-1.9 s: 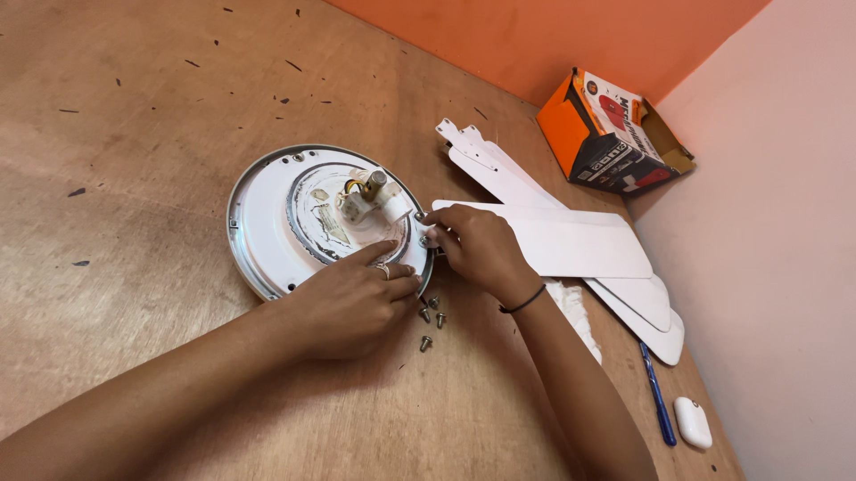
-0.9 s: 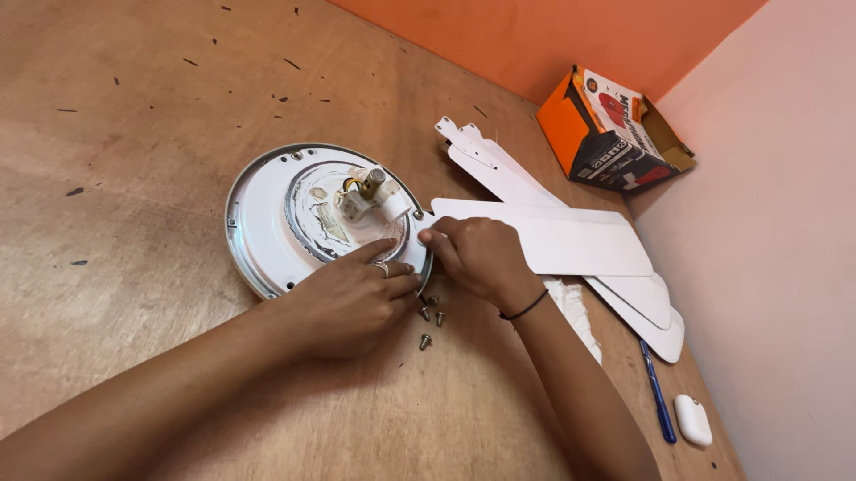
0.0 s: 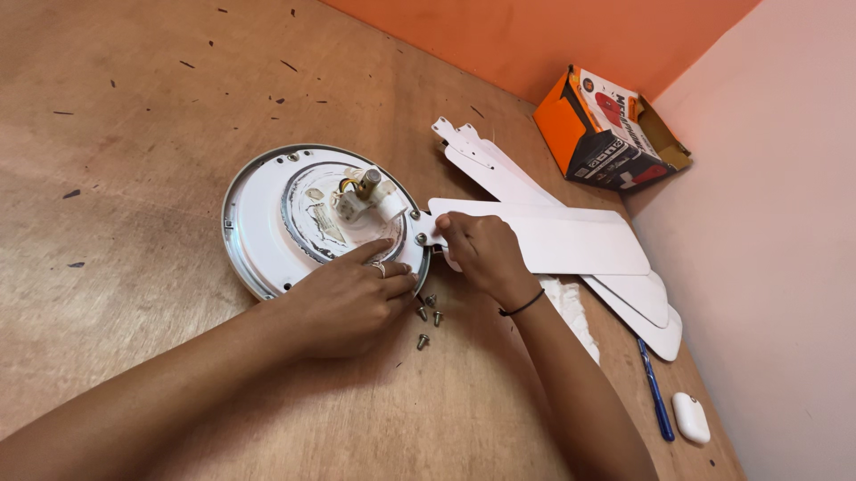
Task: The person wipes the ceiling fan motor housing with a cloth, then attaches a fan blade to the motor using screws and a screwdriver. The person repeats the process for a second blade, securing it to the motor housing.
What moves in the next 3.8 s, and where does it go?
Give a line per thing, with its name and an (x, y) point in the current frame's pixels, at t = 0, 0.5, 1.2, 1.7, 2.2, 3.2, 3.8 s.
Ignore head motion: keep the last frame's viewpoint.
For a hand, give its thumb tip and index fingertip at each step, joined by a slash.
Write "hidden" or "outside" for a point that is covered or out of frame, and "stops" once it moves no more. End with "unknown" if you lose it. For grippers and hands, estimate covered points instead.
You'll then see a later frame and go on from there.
yellow-handled screwdriver: hidden hidden (493, 256) (489, 160) (476, 166) (466, 168) (469, 168)
left hand: (381, 315)/(395, 296) (381, 314)/(393, 297) (390, 308)/(406, 289) (476, 167)/(489, 113) (498, 170)/(498, 136) (482, 165)/(494, 140) (481, 166)/(497, 143)
right hand: (439, 216)/(437, 241) (484, 277)/(505, 287) (504, 295)/(493, 276) (455, 198)/(457, 163) (447, 205)/(449, 170) (440, 210)/(443, 186) (439, 210)/(439, 189)

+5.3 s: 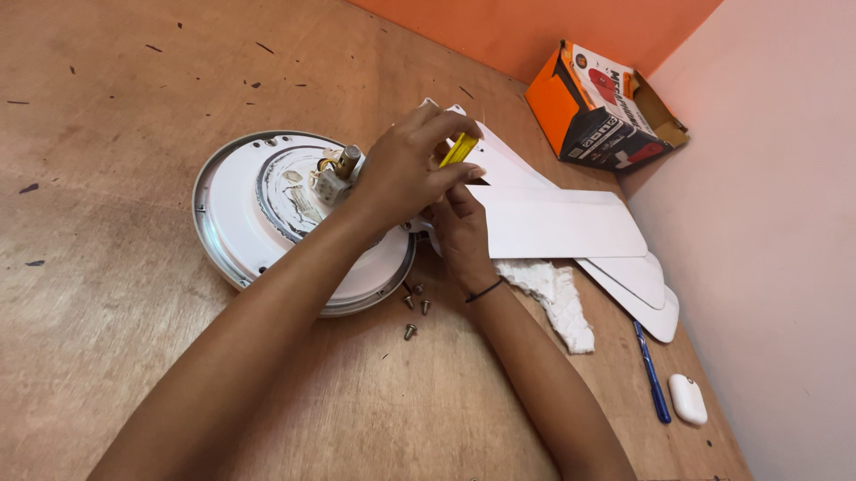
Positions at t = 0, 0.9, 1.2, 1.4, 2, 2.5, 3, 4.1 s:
left hand: (473, 170)/(470, 135) (450, 170)/(480, 141) (467, 172)/(482, 138) (447, 172)/(487, 116) (465, 169)/(487, 140) (462, 167)/(478, 144) (468, 166)/(487, 147) (465, 173)/(487, 141)

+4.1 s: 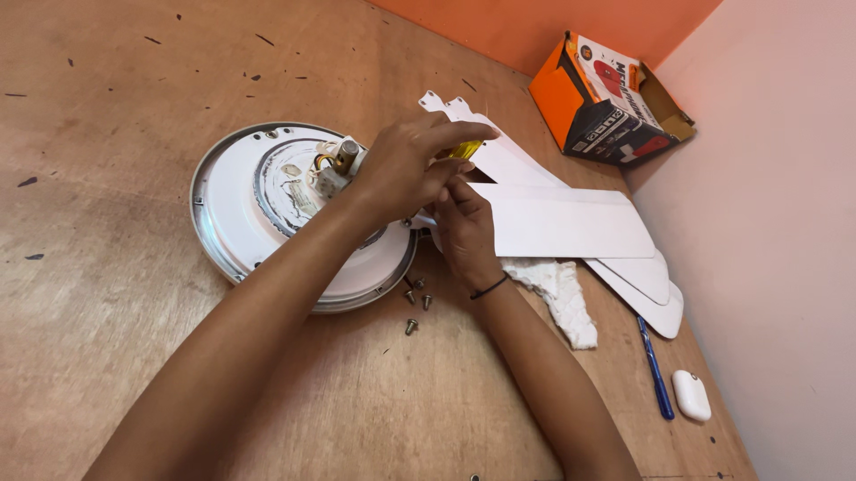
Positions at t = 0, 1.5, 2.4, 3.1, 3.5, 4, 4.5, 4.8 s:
yellow-handled screwdriver: (456, 158) (457, 155) (448, 149) (456, 157) (453, 159) (457, 156) (458, 153) (479, 152)
left hand: (469, 166)/(491, 133) (474, 162)/(485, 145) (470, 154)/(473, 130) (478, 167)/(482, 144) (487, 175)/(480, 139) (478, 167)/(487, 137) (484, 174)/(492, 116) (474, 151)/(481, 86)
right hand: (440, 190)/(426, 177) (430, 190)/(425, 173) (427, 192)/(418, 167) (429, 192)/(423, 175) (429, 193)/(416, 183) (430, 191)/(419, 186) (432, 187)/(420, 170) (455, 167)/(442, 151)

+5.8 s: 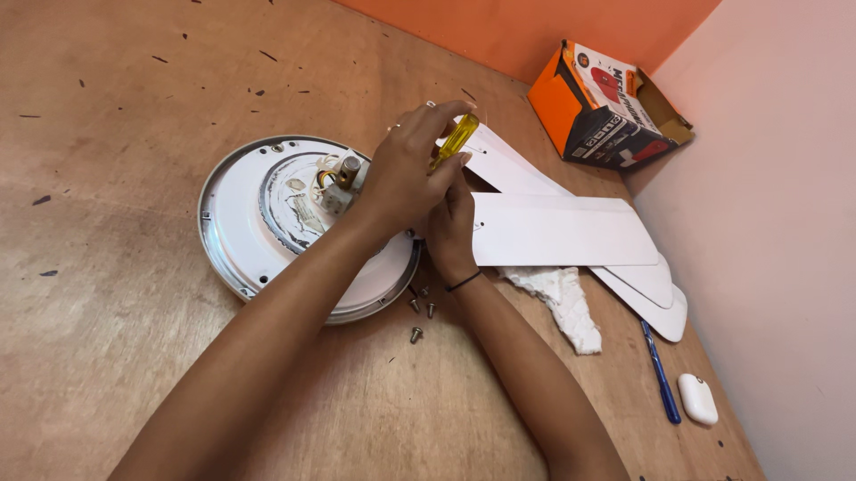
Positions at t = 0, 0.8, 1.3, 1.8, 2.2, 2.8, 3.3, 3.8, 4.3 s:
left hand: (465, 155)/(469, 107) (455, 148)/(470, 115) (446, 149)/(462, 115) (449, 154)/(459, 120) (454, 161)/(467, 131) (455, 155)/(461, 121) (446, 154)/(456, 116) (453, 153)/(451, 123) (457, 157)/(459, 121)
right hand: (440, 174)/(427, 154) (433, 177)/(426, 155) (443, 174)/(429, 160) (438, 175)/(425, 163) (432, 177)/(424, 165) (431, 178)/(418, 167) (421, 182)/(422, 165) (421, 182)/(418, 167) (423, 182)/(410, 171)

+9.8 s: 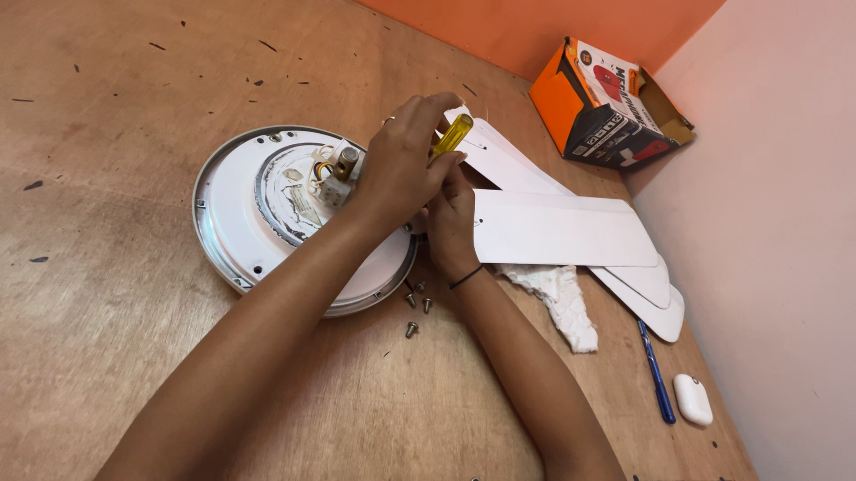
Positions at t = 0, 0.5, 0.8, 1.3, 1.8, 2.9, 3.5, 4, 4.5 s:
yellow-handled screwdriver: (448, 142) (449, 142) (453, 145) (451, 152) (452, 151) (456, 151) (468, 149) (465, 150) (446, 143)
left hand: (462, 156)/(456, 104) (460, 152)/(460, 115) (471, 159)/(474, 107) (474, 162)/(477, 125) (468, 155)/(477, 136) (471, 158)/(478, 134) (469, 143)/(449, 61) (461, 145)/(459, 88) (470, 150)/(469, 112)
right hand: (426, 171)/(418, 162) (424, 177)/(419, 166) (436, 174)/(428, 166) (441, 180)/(420, 187) (431, 182)/(423, 188) (440, 177)/(421, 181) (458, 161)/(430, 144) (455, 163)/(430, 145) (433, 170)/(418, 163)

